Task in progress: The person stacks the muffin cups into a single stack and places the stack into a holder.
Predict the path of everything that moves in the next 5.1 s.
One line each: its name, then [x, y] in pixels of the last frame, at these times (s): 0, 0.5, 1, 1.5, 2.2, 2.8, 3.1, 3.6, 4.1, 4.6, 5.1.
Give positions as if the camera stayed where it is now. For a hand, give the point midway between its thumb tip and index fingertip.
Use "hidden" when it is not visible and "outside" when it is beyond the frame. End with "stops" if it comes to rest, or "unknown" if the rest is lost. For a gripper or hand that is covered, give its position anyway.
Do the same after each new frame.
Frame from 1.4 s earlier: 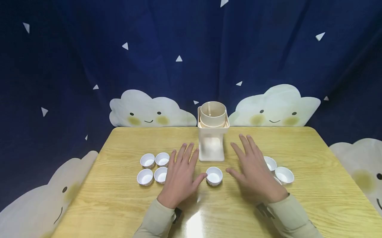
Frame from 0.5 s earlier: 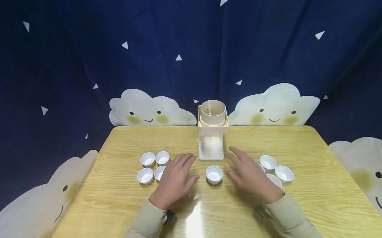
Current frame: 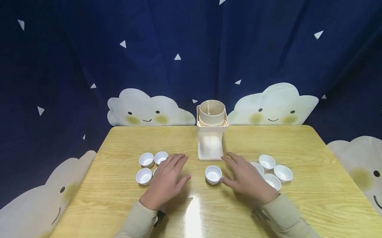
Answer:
left hand: [190, 166] [183, 168] [178, 169] [179, 171] [166, 169] [148, 172] [145, 174] [146, 176] [146, 176] [145, 176] [150, 171]
right hand: [223, 167] [218, 171] [215, 174] stops

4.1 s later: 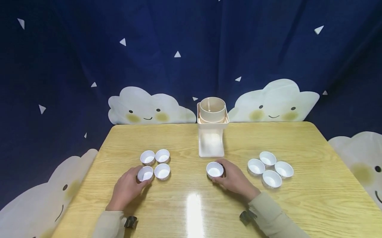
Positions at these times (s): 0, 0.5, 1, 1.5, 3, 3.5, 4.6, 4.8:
white muffin cup: [146, 175] [145, 174] [149, 168] [156, 164] [197, 162] [204, 163] [213, 166] [213, 166]
left hand: [148, 174] [146, 174] [151, 168] [159, 163] [200, 161] [207, 163] [215, 166] [215, 167]

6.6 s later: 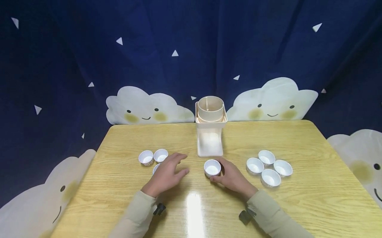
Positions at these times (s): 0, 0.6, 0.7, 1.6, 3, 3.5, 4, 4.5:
white muffin cup: [157, 170] [157, 170] [157, 170] [161, 171] [162, 174] [164, 173] [165, 173] [169, 169]
left hand: [190, 163] [174, 162] [171, 163] [163, 168] [165, 172] [167, 171] [168, 171] [172, 169]

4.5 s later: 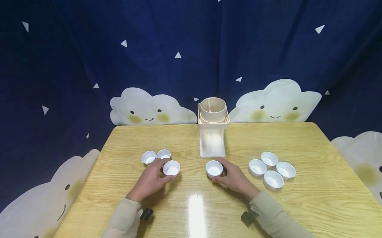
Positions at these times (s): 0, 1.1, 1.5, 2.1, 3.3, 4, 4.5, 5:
white muffin cup: [171, 169] [185, 159] [192, 158] [200, 159] [212, 162] [214, 167] stops
left hand: [174, 169] [187, 160] [194, 159] [202, 159] [215, 163] [217, 167] stops

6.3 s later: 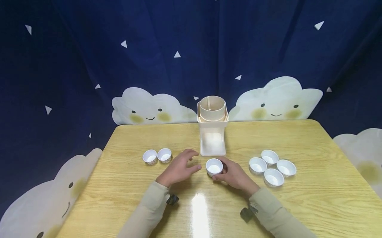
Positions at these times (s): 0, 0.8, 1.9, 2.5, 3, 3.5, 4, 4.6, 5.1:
left hand: [201, 159] [183, 153] [151, 147] [152, 152] [154, 153] [153, 154] [153, 155] [151, 154] [149, 151]

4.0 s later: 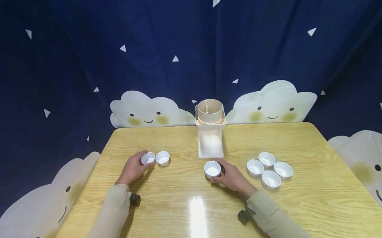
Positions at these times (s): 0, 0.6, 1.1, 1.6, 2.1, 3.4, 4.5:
white muffin cup: [148, 159] [146, 158] [143, 156] [148, 152] [155, 150] [172, 153] [192, 160]
left hand: [152, 157] [150, 157] [147, 154] [151, 151] [159, 149] [176, 152] [197, 159]

